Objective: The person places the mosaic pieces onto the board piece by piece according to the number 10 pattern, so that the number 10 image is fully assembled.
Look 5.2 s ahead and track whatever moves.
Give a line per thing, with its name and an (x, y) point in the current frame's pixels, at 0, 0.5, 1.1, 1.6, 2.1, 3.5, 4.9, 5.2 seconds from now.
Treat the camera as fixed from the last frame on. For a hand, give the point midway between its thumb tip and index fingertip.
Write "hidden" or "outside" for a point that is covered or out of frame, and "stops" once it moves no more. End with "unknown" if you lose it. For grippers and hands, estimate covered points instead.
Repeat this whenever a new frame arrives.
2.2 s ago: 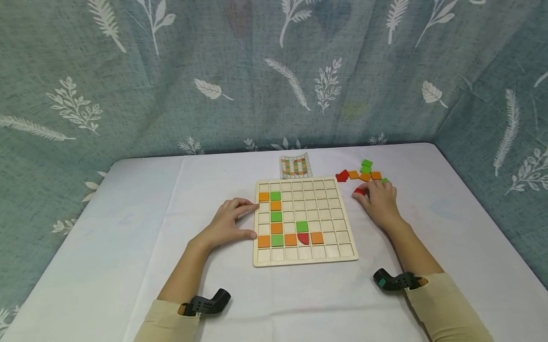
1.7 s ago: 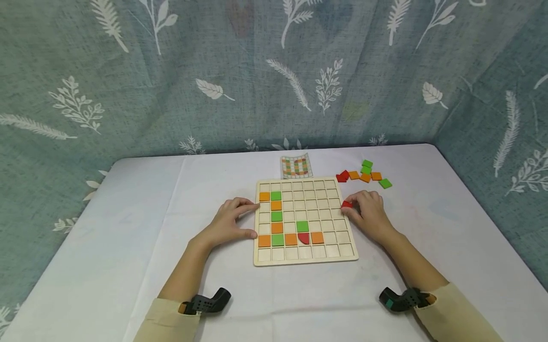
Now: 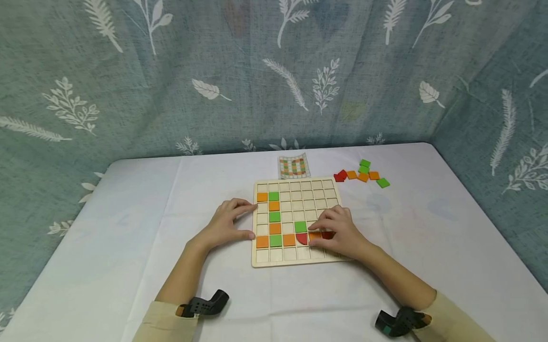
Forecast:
green square tile: (383, 182) (383, 182) (383, 182) (383, 182) hidden (377, 183) (343, 203) (334, 210)
right hand: (299, 238) (294, 239) (308, 225) (329, 204) (356, 188) (370, 185) (337, 205) (327, 213)

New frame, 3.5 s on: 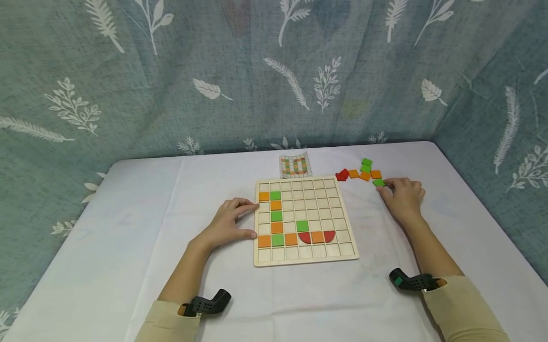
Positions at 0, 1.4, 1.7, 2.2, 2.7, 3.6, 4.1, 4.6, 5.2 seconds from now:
green square tile: (379, 182) (345, 202) (336, 210) (329, 220) (328, 224) stops
right hand: (372, 184) (339, 204) (329, 212) (322, 221) (321, 224) (320, 223) (329, 205) (342, 181) (344, 173)

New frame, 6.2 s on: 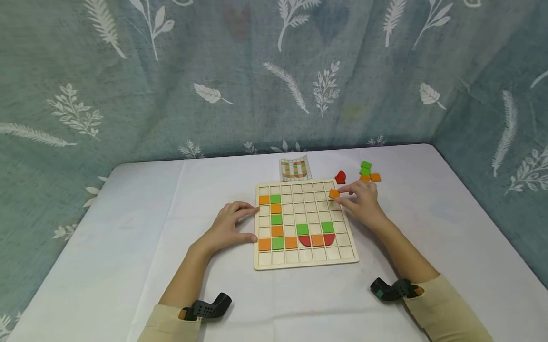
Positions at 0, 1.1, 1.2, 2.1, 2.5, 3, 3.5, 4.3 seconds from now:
orange square tile: (334, 194) (304, 215) stops
right hand: (326, 197) (295, 216) (295, 216) (303, 204) (321, 191) (341, 181) (359, 178) (354, 187)

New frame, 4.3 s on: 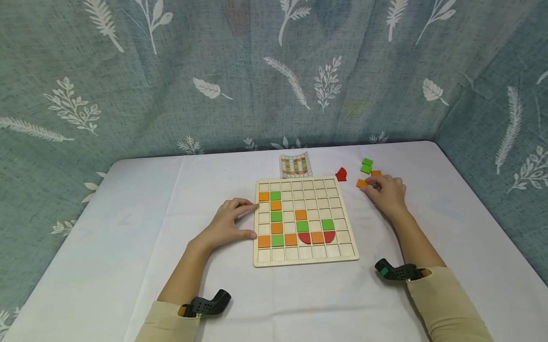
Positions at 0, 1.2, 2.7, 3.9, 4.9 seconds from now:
orange square tile: (361, 183) (333, 208) (325, 213) stops
green square tile: (366, 169) (366, 169) (366, 169) (356, 176) (321, 190)
right hand: (355, 184) (325, 209) (354, 177) (349, 177) (312, 192)

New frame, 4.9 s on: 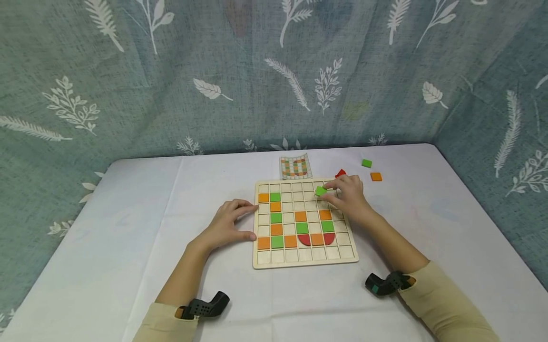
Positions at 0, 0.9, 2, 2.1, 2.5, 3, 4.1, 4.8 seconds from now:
green square tile: (321, 192) (299, 205) stops
red quarter-circle tile: (341, 179) (341, 179) (341, 177) (341, 178) (343, 184) (341, 185) (319, 194) (321, 193)
right hand: (312, 193) (290, 205) (329, 178) (329, 178) (331, 184) (329, 186) (310, 189) (306, 194)

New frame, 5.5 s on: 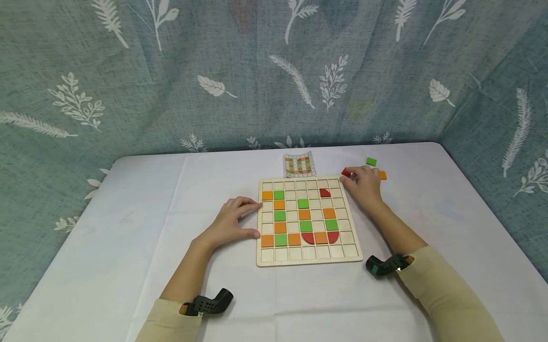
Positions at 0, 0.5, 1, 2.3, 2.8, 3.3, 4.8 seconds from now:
red quarter-circle tile: (346, 172) (344, 172) (345, 172) (308, 189) (303, 194) stops
right hand: (333, 174) (337, 170) (337, 172) (300, 188) (294, 192) (303, 185) (358, 164)

